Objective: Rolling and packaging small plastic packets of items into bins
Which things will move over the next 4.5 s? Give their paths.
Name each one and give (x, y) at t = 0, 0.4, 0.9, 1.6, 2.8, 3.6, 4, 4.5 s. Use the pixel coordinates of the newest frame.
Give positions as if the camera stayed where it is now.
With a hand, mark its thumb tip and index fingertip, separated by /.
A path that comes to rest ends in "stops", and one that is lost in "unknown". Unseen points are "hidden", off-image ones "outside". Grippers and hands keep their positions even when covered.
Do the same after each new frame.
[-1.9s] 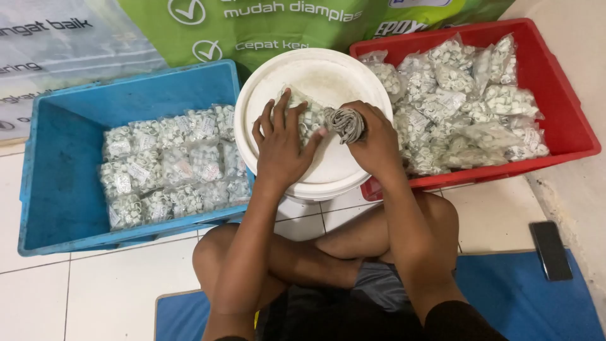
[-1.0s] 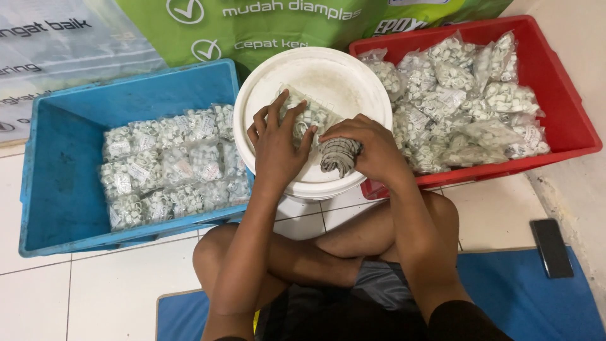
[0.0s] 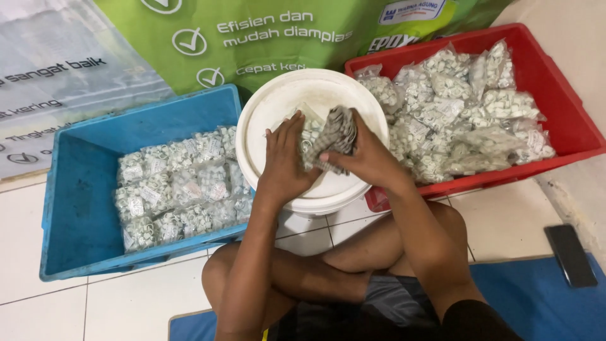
clear plastic packet of white clips: (312, 138) (309, 136) (304, 129) (301, 129) (298, 128) (305, 109) (293, 114) (299, 134)
rolled gray checkered cloth: (335, 137) (314, 99) (320, 76) (313, 96) (336, 91) (348, 87) (346, 84) (334, 113)
left hand: (323, 169)/(304, 118) (330, 162)/(286, 115) (307, 160)/(293, 110) (312, 152)/(290, 108) (276, 124)/(272, 119) (291, 132)/(304, 129) (262, 113)/(259, 98) (305, 145)/(294, 113)
right hand: (321, 159)/(333, 118) (313, 121)/(319, 92) (318, 88)/(325, 51) (316, 101)/(317, 79) (321, 92)/(338, 79) (339, 99)/(332, 76) (338, 82)/(346, 61) (326, 108)/(317, 95)

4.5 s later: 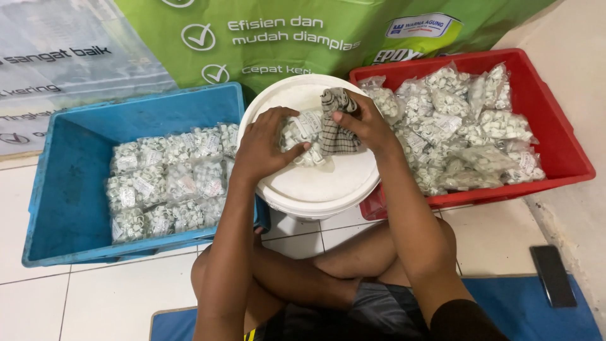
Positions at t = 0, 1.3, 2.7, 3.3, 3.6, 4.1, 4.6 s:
rolled gray checkered cloth: (338, 119) (342, 99) (341, 133) (342, 118) (316, 133) (327, 112) (348, 99)
left hand: (306, 148)/(298, 116) (307, 145)/(310, 121) (282, 123)/(293, 113) (282, 121)/(292, 114) (281, 120)/(291, 113) (282, 120)/(289, 114) (306, 146)/(292, 113)
right hand: (331, 113)/(323, 100) (336, 101)/(351, 87) (320, 134)/(314, 120) (328, 119)/(331, 115) (312, 153)/(311, 130) (323, 124)/(325, 98) (345, 102)/(350, 87)

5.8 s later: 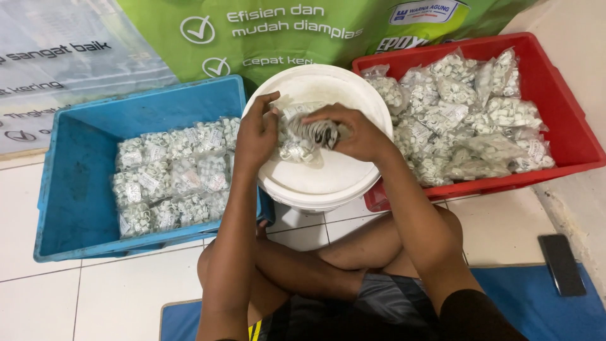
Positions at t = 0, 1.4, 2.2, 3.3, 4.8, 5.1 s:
rolled gray checkered cloth: (316, 132) (306, 157) (312, 147) (325, 111) (342, 100) (337, 107)
left hand: (272, 112)/(279, 95) (278, 110)/(284, 106) (277, 109)/(284, 107) (278, 108)/(287, 110) (288, 125)/(297, 109) (285, 123)/(288, 110)
right hand: (314, 143)/(303, 120) (318, 171)/(298, 162) (309, 171)/(306, 151) (324, 121)/(321, 105) (337, 111)/(342, 92) (332, 116)/(335, 100)

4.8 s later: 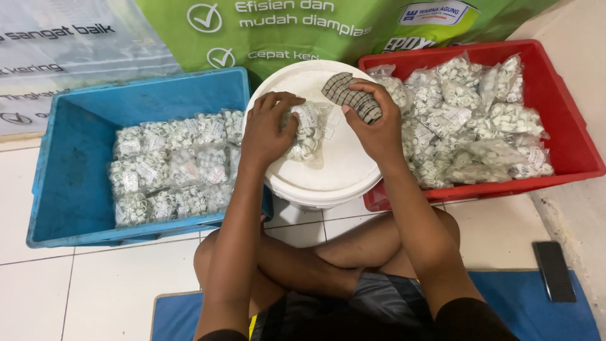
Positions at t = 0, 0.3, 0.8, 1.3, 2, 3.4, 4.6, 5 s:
rolled gray checkered cloth: (350, 97) (345, 103) (340, 110) (342, 109) (329, 114) (319, 128) (320, 127) (334, 113)
left hand: (294, 120)/(303, 103) (291, 117)/(294, 104) (285, 116)/(281, 103) (284, 114)/(275, 98) (276, 112)/(287, 94) (275, 111)/(281, 102) stops
right hand: (345, 107)/(351, 88) (340, 111)/(343, 96) (336, 119)/(338, 104) (337, 116)/(340, 101) (332, 126)/(322, 107) (319, 138)/(311, 129) (317, 143)/(310, 132) (331, 122)/(329, 111)

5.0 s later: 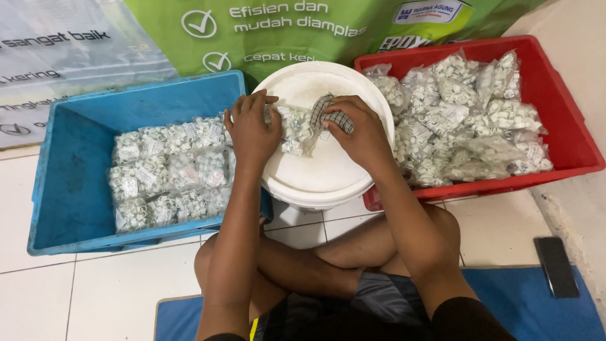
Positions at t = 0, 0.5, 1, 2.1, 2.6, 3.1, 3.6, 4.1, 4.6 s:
rolled gray checkered cloth: (330, 115) (331, 113) (327, 96) (328, 117) (345, 109) (353, 107) (354, 110) (351, 95) (342, 100)
left hand: (271, 112)/(277, 104) (270, 110)/(276, 104) (286, 127)/(291, 92) (291, 126)/(295, 109) (290, 119)/(288, 98) (283, 114)/(280, 103) (268, 114)/(277, 99) (274, 104)/(268, 91) (284, 109)/(289, 99)
right hand: (327, 123)/(325, 113) (332, 124)/(327, 111) (332, 129)/(327, 82) (331, 131)/(334, 112) (338, 111)/(347, 101) (332, 107)/(359, 81) (340, 93)/(351, 90) (350, 101)/(359, 75) (345, 105)/(350, 75)

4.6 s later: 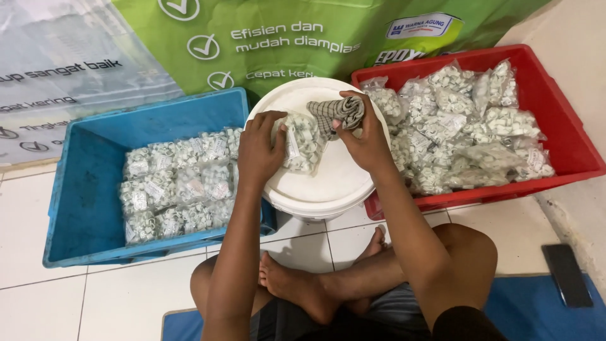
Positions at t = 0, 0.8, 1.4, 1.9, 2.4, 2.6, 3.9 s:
rolled gray checkered cloth: (336, 115) (336, 119) (320, 143) (314, 142) (322, 140) (318, 150) (321, 146)
left hand: (282, 125)/(287, 115) (284, 131)/(296, 123) (283, 127)/(293, 123) stops
right hand: (339, 119)/(343, 91) (342, 129)/(340, 104) (320, 154)/(316, 139) (321, 155)/(313, 134) (326, 149)/(324, 138) (319, 150)/(314, 132) (322, 164)/(322, 142)

